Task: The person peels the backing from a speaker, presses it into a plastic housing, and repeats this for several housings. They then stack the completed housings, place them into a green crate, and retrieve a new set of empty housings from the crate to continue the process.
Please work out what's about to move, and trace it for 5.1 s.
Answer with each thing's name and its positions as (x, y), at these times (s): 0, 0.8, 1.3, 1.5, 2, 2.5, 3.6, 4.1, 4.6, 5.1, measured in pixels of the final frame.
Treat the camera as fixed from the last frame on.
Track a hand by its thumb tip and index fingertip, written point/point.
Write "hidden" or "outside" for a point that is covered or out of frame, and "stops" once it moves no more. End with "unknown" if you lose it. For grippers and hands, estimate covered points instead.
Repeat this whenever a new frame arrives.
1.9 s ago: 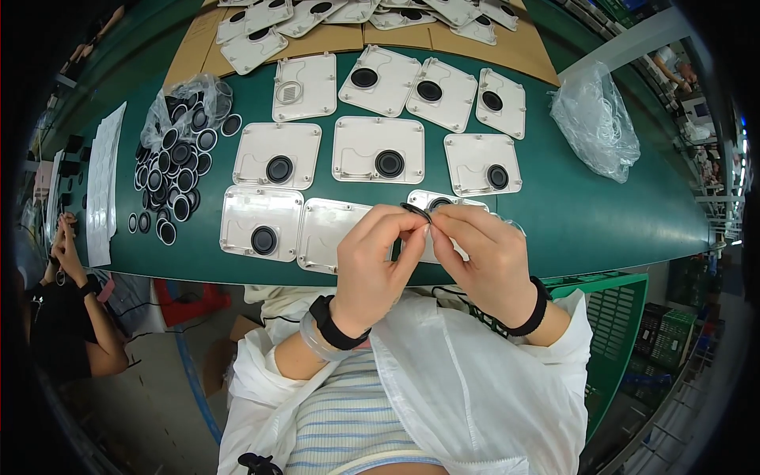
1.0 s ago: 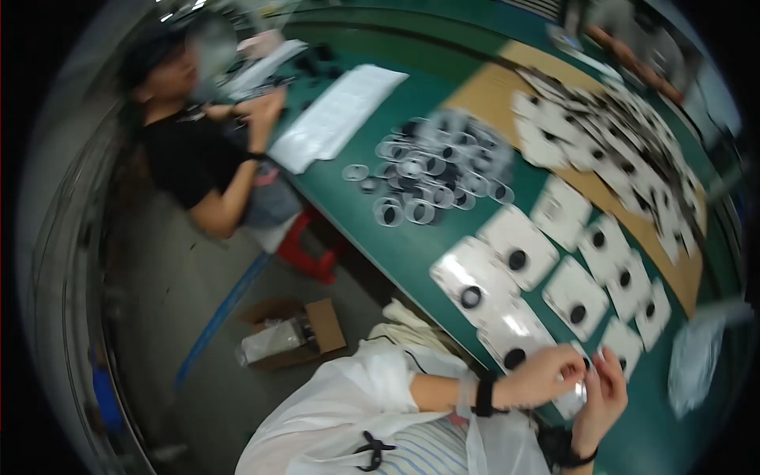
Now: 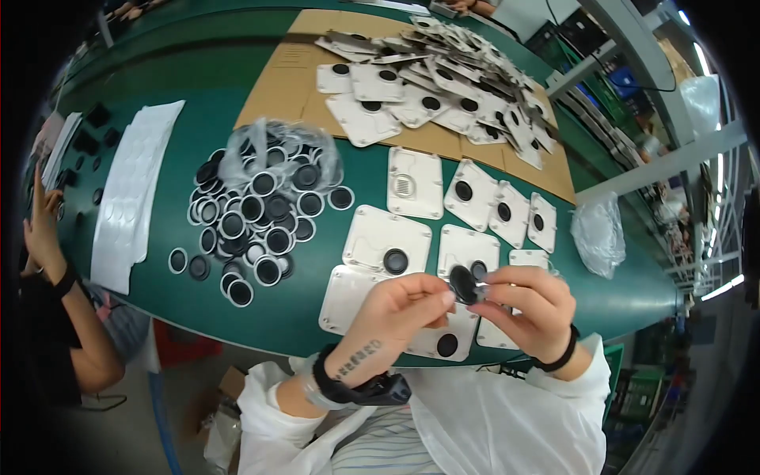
round black speaker: (463, 284) (406, 187) (408, 188) (406, 188) (404, 188) (404, 187) (400, 185) stops
white backing ring: (481, 291) (450, 215) (449, 217) (449, 216) hidden hidden (463, 183) (626, 234) hidden hidden
left hand: (447, 296)/(454, 300) (408, 264)/(397, 212) (404, 265)/(400, 212) (402, 265)/(400, 212) (399, 264)/(399, 212) (401, 260)/(398, 212) (395, 248)/(394, 195) (390, 249)/(385, 190) stops
right hand: (484, 301)/(493, 288) (420, 188)/(420, 186) (421, 189)/(420, 187) (420, 188)/(420, 188) (414, 189)/(419, 188) (407, 194)/(425, 184) (456, 128)/(449, 147) (646, 219)/(636, 217) (630, 203)/(625, 196) (614, 223)/(616, 206)

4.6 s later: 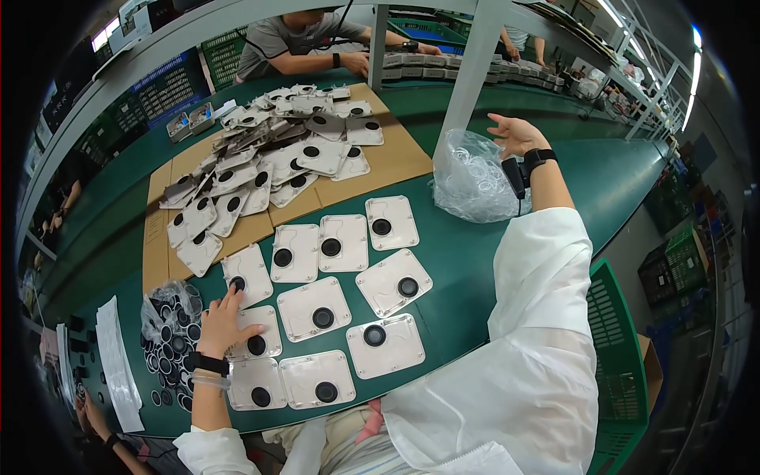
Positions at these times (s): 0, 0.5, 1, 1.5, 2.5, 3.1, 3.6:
round black speaker: (237, 284) (236, 283) (241, 287) (254, 277) (260, 273) (231, 286) (231, 286)
left hand: (262, 332)/(238, 295) (262, 331)/(238, 294) (273, 332)/(246, 295) (278, 308)/(261, 290) (282, 305)/(269, 289) (237, 312)/(230, 294) (261, 393)/(242, 379)
right hand: (492, 120)/(488, 116) (497, 152)/(488, 133) (414, 10)/(398, 1) (127, 44)/(149, 24) outside (453, 453)/(416, 394) (115, 37)/(127, 24)

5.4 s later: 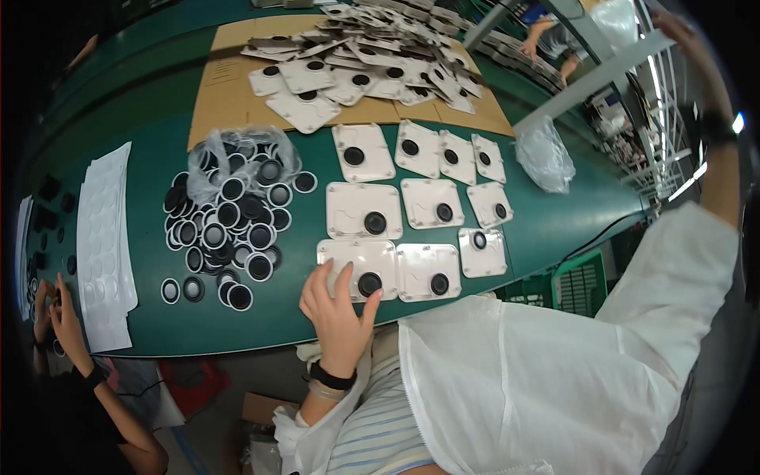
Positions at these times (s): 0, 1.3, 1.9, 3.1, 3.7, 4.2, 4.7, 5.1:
white plastic housing: (488, 158) (488, 158) (488, 158) (488, 158) (488, 158) (484, 159) (481, 151) (432, 160)
white plastic housing: (363, 210) (363, 210) (363, 210) (363, 210) (372, 213) (358, 225) (424, 218) (428, 215)
white plastic housing: (432, 203) (432, 203) (432, 203) (432, 203) (432, 203) (432, 203) (432, 203) (424, 223)
white plastic housing: (489, 204) (489, 204) (497, 214) (418, 183) hidden hidden hidden hidden
white plastic housing: (357, 270) (337, 291) (433, 284) (399, 190) hidden hidden hidden hidden
white plastic housing: (427, 272) (427, 272) (426, 275) (395, 200) hidden hidden hidden hidden
white plastic housing: (482, 252) (511, 226) (497, 222) (418, 175) hidden hidden hidden hidden
left hand: (375, 293)/(351, 269) (338, 314)/(305, 263) (424, 297)/(419, 245) (367, 181)/(362, 170) (372, 238)/(359, 200) (350, 262)/(349, 197) (428, 248)/(414, 182) (433, 237)/(401, 185)

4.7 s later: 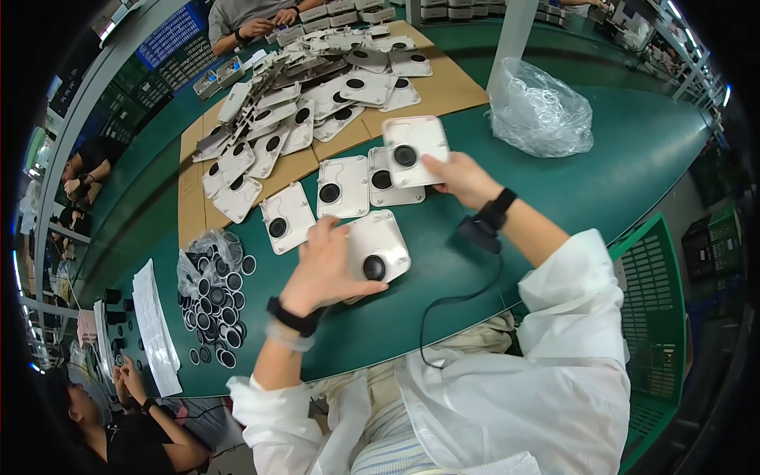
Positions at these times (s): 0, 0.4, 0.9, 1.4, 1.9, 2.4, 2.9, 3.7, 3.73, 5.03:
white plastic housing: (289, 217) (289, 217) (289, 217) (289, 217) (289, 217) (289, 217) (289, 217) (329, 235) (327, 239) hidden
white plastic housing: (343, 186) (343, 186) (343, 186) (343, 186) (343, 186) (343, 186) (334, 194) (337, 225) (336, 231) hidden
white plastic housing: (394, 178) (396, 170) (403, 175) (395, 247) (371, 240) (234, 164) hidden hidden hidden hidden
white plastic housing: (416, 151) (375, 183) (416, 167) (412, 236) (382, 235) (234, 155) hidden hidden hidden hidden
white plastic housing: (362, 261) (384, 246) (385, 250) (411, 258) (399, 242) (258, 160) hidden hidden hidden hidden
white plastic housing: (380, 242) (376, 260) (389, 265) (411, 272) (393, 257) (252, 169) hidden hidden hidden hidden
green plastic crate: (641, 327) (641, 327) (641, 327) (641, 327) (641, 327) (641, 327) (641, 327) (641, 327) (641, 327) (627, 389)
left hand: (373, 292)/(342, 226) (389, 273)/(348, 225) (386, 275)/(346, 237) (375, 227)/(377, 254) (369, 240)/(374, 237) (255, 269)/(262, 257) (310, 220)/(265, 214) (349, 237)/(314, 219) (350, 241)/(314, 222) (480, 396)/(498, 372)
right hand: (422, 157)/(420, 163) (390, 186)/(415, 175) (425, 169)/(439, 153) (429, 238)/(428, 239) (406, 233)/(412, 215) (249, 147)/(250, 148) (367, 207)/(357, 154) (361, 210)/(358, 204) (361, 212)/(358, 205) (681, 423)/(700, 405)

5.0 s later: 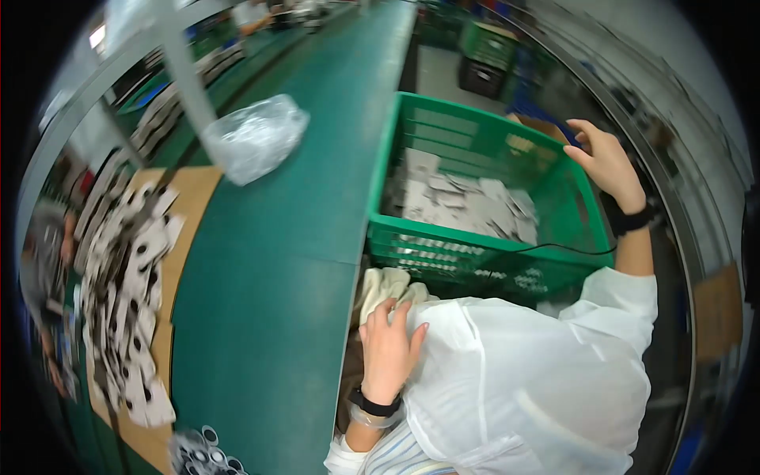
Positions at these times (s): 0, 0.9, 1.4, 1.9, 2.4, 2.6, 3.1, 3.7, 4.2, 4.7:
green plastic crate: (487, 196) (456, 178) stops
white plastic housing: hidden hidden hidden (410, 133) (269, 370) (272, 367) (239, 383) (221, 392) (223, 389) (201, 385)
white plastic housing: hidden hidden hidden (413, 125) (230, 372) (237, 356) (211, 363) (227, 337) (233, 336) (197, 337)
white plastic housing: hidden hidden hidden (421, 125) (245, 327) (227, 323) (235, 277) (239, 263) (239, 263) (220, 293)
white plastic housing: hidden hidden (451, 181) (427, 106) (225, 333) (202, 339) (221, 275) (222, 223) (252, 222) (213, 246)
left hand: (422, 329)/(408, 304) (441, 261)/(443, 247) (444, 260)/(445, 247) (405, 288)/(382, 269) (267, 370)/(209, 392) (268, 369)/(212, 371) (219, 387)/(207, 385) (241, 363)/(238, 350) (282, 370)/(247, 366) (235, 344)/(201, 350)
right hand: (567, 150)/(565, 125) (463, 219)/(450, 194) (467, 197)/(457, 191) (438, 154)/(429, 131) (292, 357)/(249, 357) (268, 334)/(238, 340) (229, 241)/(209, 233) (238, 199)/(233, 195) (269, 216)/(262, 205) (251, 263)/(230, 247)

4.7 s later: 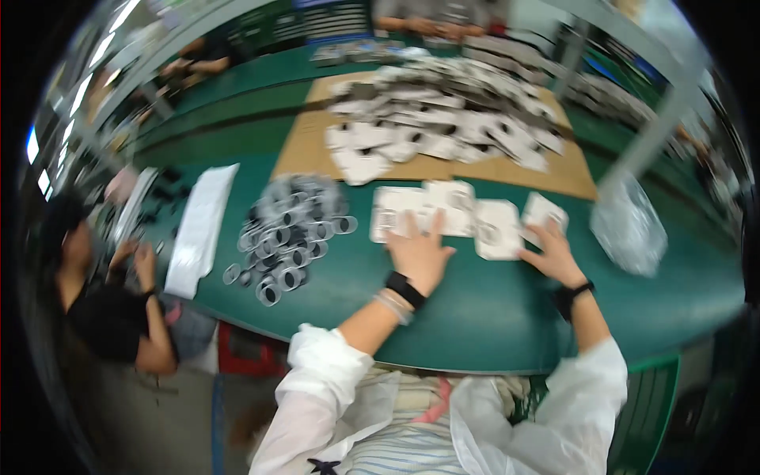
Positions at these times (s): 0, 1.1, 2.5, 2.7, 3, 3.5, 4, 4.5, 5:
left hand: (449, 249)/(436, 213) (257, 351)/(411, 403) (434, 342)/(443, 265) (565, 415)/(589, 378) (565, 434)/(587, 406) (545, 364)/(537, 326) (551, 403)/(559, 378) (527, 385)/(535, 358) outside/(512, 474)
right hand: (524, 251)/(533, 225) (560, 239)/(559, 226) (676, 369)/(675, 366) (660, 429)/(663, 426) (658, 413)/(652, 415) (545, 344)/(531, 339) (503, 329)/(494, 321) (501, 313)/(492, 300) (658, 427)/(660, 412)

